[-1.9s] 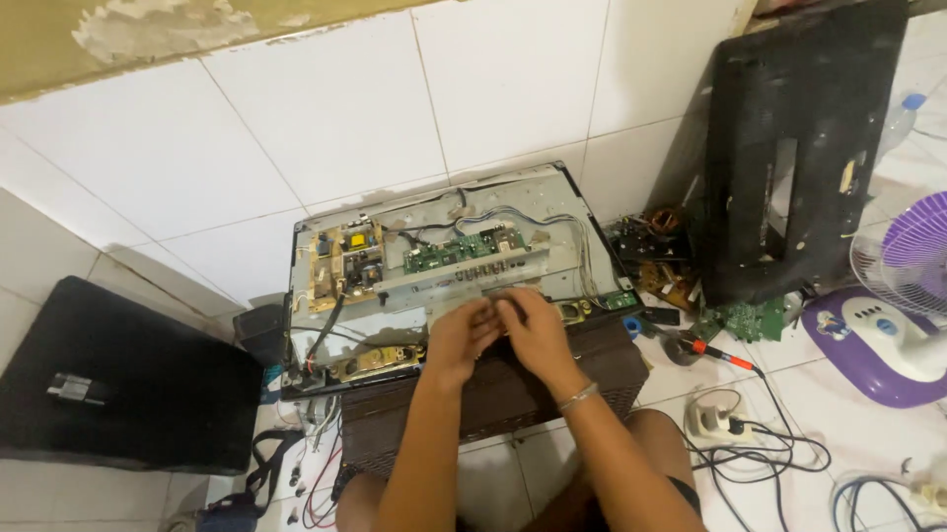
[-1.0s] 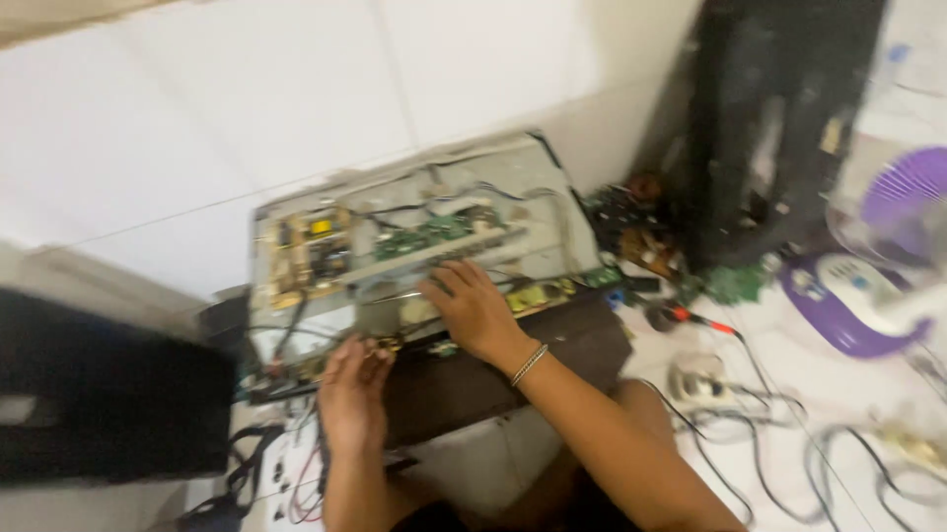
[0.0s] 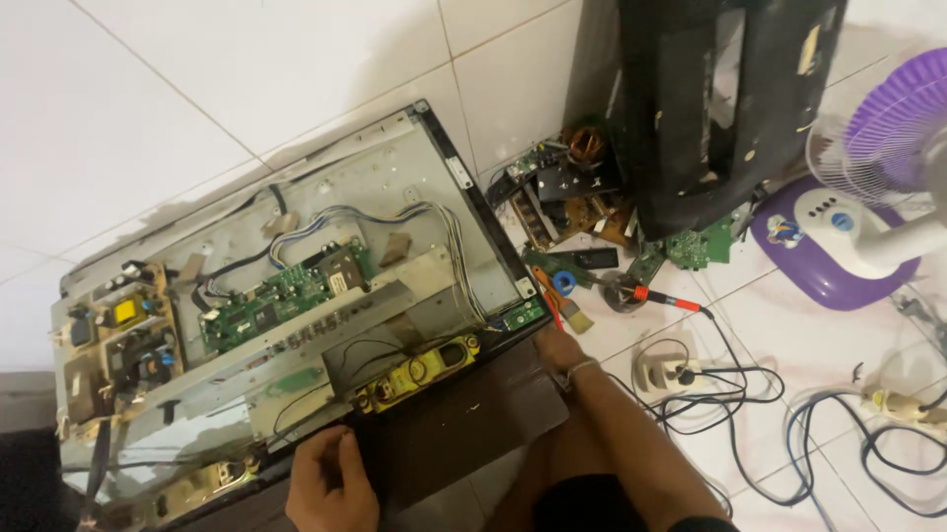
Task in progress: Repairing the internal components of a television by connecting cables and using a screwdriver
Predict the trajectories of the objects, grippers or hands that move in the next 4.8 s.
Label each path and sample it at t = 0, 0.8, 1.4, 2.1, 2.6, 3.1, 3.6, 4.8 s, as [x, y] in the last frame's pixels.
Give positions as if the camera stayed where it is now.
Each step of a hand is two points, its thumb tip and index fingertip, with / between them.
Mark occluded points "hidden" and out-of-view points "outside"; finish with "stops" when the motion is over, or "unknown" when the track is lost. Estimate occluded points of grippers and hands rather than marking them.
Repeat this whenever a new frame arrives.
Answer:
long brown-handled screwdriver: hidden [618, 297] outside [401, 524] [416, 526] [423, 525] [430, 521] [431, 503]
left hand: [343, 433]/[345, 430] [333, 435]/[337, 422] [305, 371]/[325, 353] [270, 337]/[282, 317] [265, 359]/[287, 347] [280, 363]/[304, 349] [286, 363]/[309, 346] [351, 364]/[360, 349]
right hand: [544, 353]/[545, 352] [605, 322]/[609, 320] outside outside/[381, 473] outside/[391, 479] outside/[393, 491] outside/[400, 486] [420, 524]/[405, 466]

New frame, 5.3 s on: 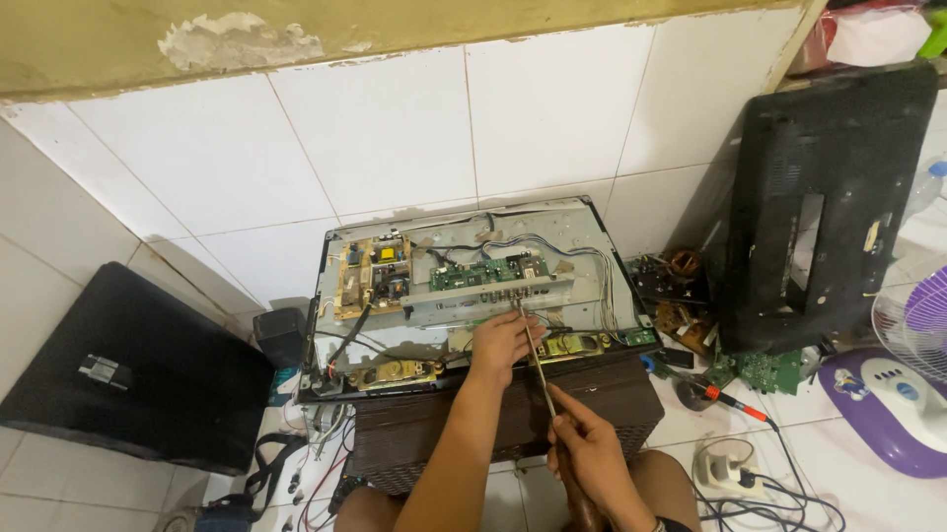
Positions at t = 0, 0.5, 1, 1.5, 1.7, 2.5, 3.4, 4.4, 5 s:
left hand: [528, 319]/[526, 314] [527, 318]/[529, 315] [529, 319]/[530, 315] [529, 318]/[531, 315] [527, 318]/[530, 316] [524, 318]/[534, 323] [529, 320]/[534, 324] [528, 326]/[535, 343] [531, 329]/[526, 349]
right hand: [555, 416]/[549, 386] [555, 418]/[551, 386] [556, 418]/[550, 387] [552, 416]/[546, 385] [545, 413]/[543, 383] [544, 394]/[531, 390] [539, 393]/[533, 401] [534, 365]/[528, 378] [536, 355]/[543, 368]

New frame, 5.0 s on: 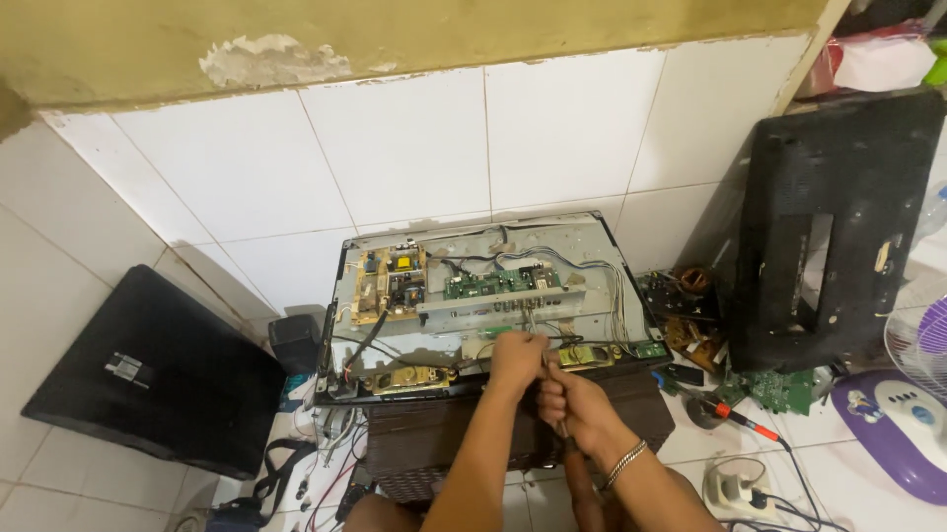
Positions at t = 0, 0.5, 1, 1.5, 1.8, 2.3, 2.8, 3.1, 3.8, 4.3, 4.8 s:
small green-handled screwdriver: [485, 332] [485, 332] [485, 332] [485, 332] [492, 332] [479, 333] [568, 392] [555, 375] [549, 352] stops
long brown-handled screwdriver: [561, 423] [550, 423] [551, 422] [666, 467] hidden hidden hidden hidden hidden hidden hidden
left hand: [544, 338]/[539, 358] [541, 325]/[535, 342] [544, 327]/[542, 348] [496, 319]/[494, 311] [485, 337]/[482, 326] [471, 343]/[466, 332] [561, 392]/[559, 387] [528, 362]/[517, 328] [524, 319]/[514, 281] stops
right hand: [548, 365]/[554, 378] [539, 372]/[538, 380] [552, 402]/[527, 408] [663, 496]/[679, 468] [716, 494]/[721, 469] [633, 424]/[637, 409] [629, 398]/[627, 374] [555, 385]/[549, 380] [544, 361]/[546, 373] [541, 359]/[549, 362] [538, 349]/[546, 366]

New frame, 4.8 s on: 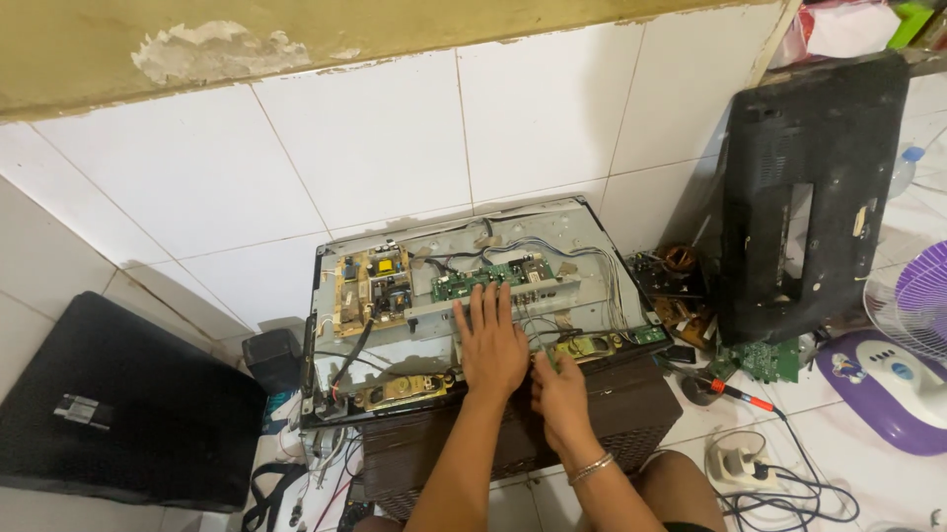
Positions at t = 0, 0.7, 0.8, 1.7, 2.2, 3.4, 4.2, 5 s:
small green-handled screwdriver: [549, 353] [550, 351] [549, 354] [545, 346] [549, 347] [543, 330] [538, 326] [524, 334]
right hand: [538, 351]/[548, 368] [562, 338]/[546, 357] [562, 343]/[539, 357] [554, 349]/[539, 374] [557, 341]/[539, 352] [539, 338]/[542, 335] [539, 330]/[537, 330] [527, 324]/[527, 328]

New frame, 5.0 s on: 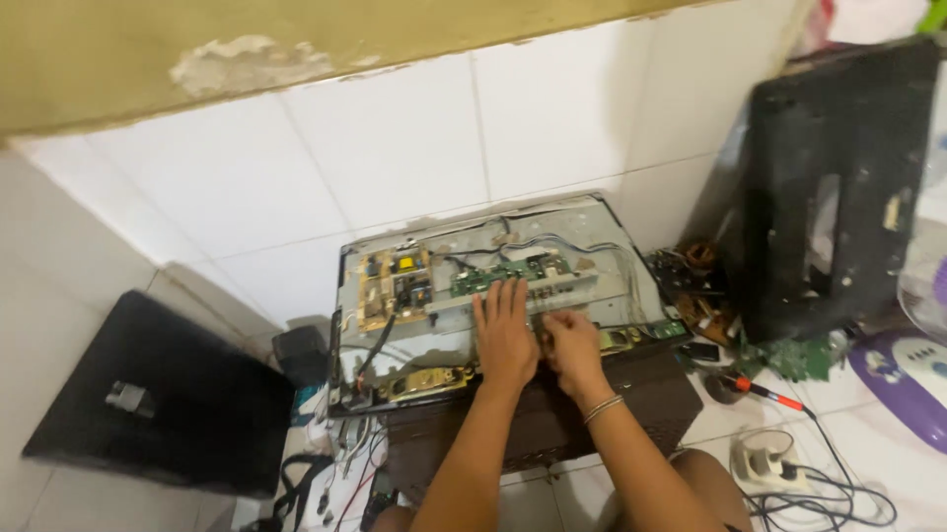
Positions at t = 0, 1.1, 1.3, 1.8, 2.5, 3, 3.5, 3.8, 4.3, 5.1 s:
small green-handled screwdriver: [542, 327] hidden hidden [581, 375] [567, 394] stops
left hand: [521, 323]/[523, 281] [519, 313]/[523, 277] [517, 322]/[519, 276] [520, 320]/[522, 280] [525, 323]/[519, 281] [466, 252]/[453, 253] [464, 255]/[457, 261] [468, 257]/[462, 261] [469, 261]/[462, 265] [469, 266]/[463, 270]
right hand: [545, 317]/[544, 321] [371, 472]/[430, 367] [360, 450]/[407, 358] [591, 386]/[604, 383] [572, 400]/[568, 389] stops

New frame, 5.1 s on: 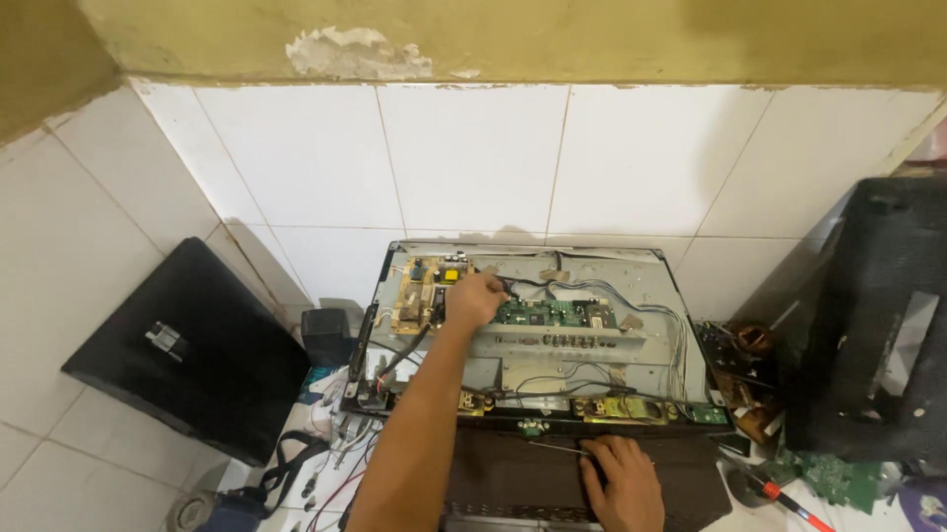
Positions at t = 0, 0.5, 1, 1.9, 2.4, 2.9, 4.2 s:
short black connector cable: [503, 284] [500, 276] [499, 278] [523, 281] hidden hidden hidden
left hand: [508, 293]/[502, 295] [498, 278]/[492, 277] [494, 294]/[490, 283] [524, 287]/[512, 285] [559, 294]/[543, 293] [546, 297]/[542, 292] [540, 302]/[533, 299]

